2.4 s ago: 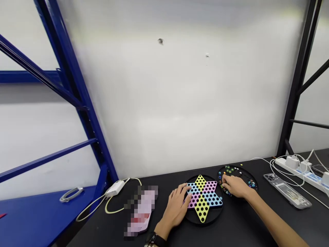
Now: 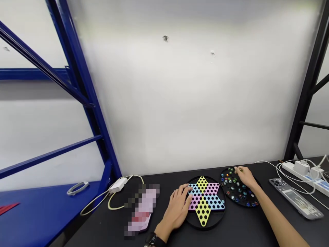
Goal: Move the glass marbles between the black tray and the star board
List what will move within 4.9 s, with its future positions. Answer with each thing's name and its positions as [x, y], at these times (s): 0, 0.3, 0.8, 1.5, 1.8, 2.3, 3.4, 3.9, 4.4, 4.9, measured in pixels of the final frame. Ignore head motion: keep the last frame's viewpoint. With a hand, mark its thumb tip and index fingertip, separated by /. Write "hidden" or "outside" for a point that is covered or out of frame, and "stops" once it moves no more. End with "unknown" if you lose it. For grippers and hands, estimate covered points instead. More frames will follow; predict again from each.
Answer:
handful of yellow-green marbles: [243, 168] [242, 170] [239, 175] [213, 189] [214, 189] [221, 196] stops
left hand: [191, 194]/[194, 190] [191, 194]/[194, 190] [192, 195]/[194, 190] [192, 195]/[194, 191] [192, 196]/[194, 191] [192, 196]/[194, 190] [223, 198]/[223, 199] [214, 199]/[216, 198] stops

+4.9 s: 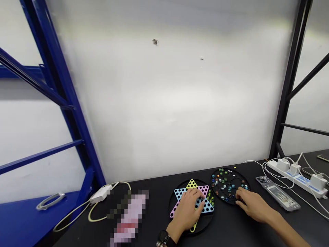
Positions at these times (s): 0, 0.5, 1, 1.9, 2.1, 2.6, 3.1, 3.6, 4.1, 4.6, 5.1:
handful of dark blue marbles: hidden hidden hidden hidden hidden hidden hidden hidden [198, 216] [201, 220] [203, 224]
left hand: [203, 201]/[205, 200] [203, 202]/[205, 200] [203, 201]/[205, 200] [203, 202]/[205, 201] [202, 203]/[205, 201] [202, 203]/[204, 201] [202, 203]/[204, 202] [202, 204]/[204, 202] [190, 186]/[194, 192] [192, 187]/[196, 193] [194, 189]/[197, 193]
right hand: [238, 200]/[238, 202] [243, 181]/[240, 183] [234, 193]/[237, 194] [224, 201]/[226, 196] [218, 199]/[224, 197] [219, 189]/[226, 195] [217, 168]/[218, 174] [214, 171]/[215, 177] [195, 211]/[200, 218] [195, 233]/[194, 227] [242, 188]/[239, 183]

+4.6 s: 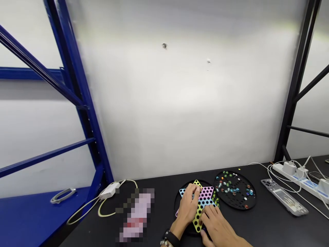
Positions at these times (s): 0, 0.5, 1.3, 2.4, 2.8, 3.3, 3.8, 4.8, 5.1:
left hand: [198, 186]/[202, 192] [200, 188]/[203, 193] [200, 189]/[203, 194] [202, 191]/[204, 196] [203, 191]/[205, 196] [202, 191]/[205, 197] [200, 189]/[204, 195] [204, 194]/[206, 199] [204, 195]/[206, 199]
right hand: [201, 232]/[199, 225] [247, 189]/[244, 184] [233, 188]/[233, 188] [237, 170]/[238, 177] [234, 177]/[238, 183] [231, 176]/[231, 182] [205, 172]/[207, 179] [201, 195]/[198, 183] [224, 177]/[221, 170]

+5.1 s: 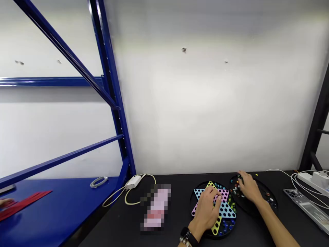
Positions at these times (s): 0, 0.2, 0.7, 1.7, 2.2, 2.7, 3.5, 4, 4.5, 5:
few light blue marbles: hidden hidden hidden [256, 177] [250, 181] [243, 186] hidden hidden [223, 189] [223, 189]
left hand: [220, 195]/[222, 200] [220, 196]/[222, 200] [221, 195]/[222, 201] [221, 194]/[222, 201] [221, 194]/[223, 200] [211, 188]/[215, 196] [208, 187]/[210, 196] [209, 187]/[211, 197] stops
right hand: [239, 180]/[236, 173] [247, 182]/[244, 178] [248, 183]/[243, 179] [254, 170]/[252, 169] [259, 185]/[258, 187] [244, 172]/[240, 176] [215, 185]/[214, 185] [223, 185]/[217, 181] [238, 181]/[237, 177] [242, 178]/[241, 176]

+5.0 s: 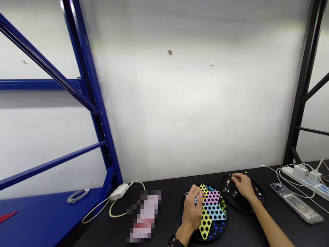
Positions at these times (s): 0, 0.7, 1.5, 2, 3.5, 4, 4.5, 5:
left hand: [201, 191]/[203, 201] [202, 191]/[204, 202] [203, 192]/[206, 202] [203, 192]/[206, 201] [205, 194]/[208, 203] [190, 198]/[190, 188] [192, 197]/[195, 193] [222, 206]/[220, 216]
right hand: [233, 177]/[232, 176] [230, 176]/[229, 176] [235, 168]/[235, 172] [233, 168]/[232, 174] [233, 170]/[236, 179] [230, 177]/[230, 181] [229, 180]/[230, 184] [229, 182]/[229, 185]

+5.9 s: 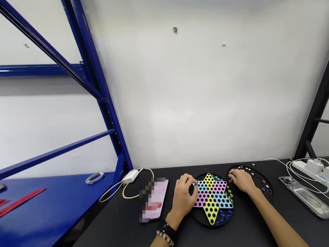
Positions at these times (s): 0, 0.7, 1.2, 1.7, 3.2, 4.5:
right hand: [231, 174]/[230, 175] [215, 158]/[216, 168] [194, 176]/[195, 179] [200, 181]/[197, 175] [212, 163]/[212, 164] [234, 180]/[234, 180]

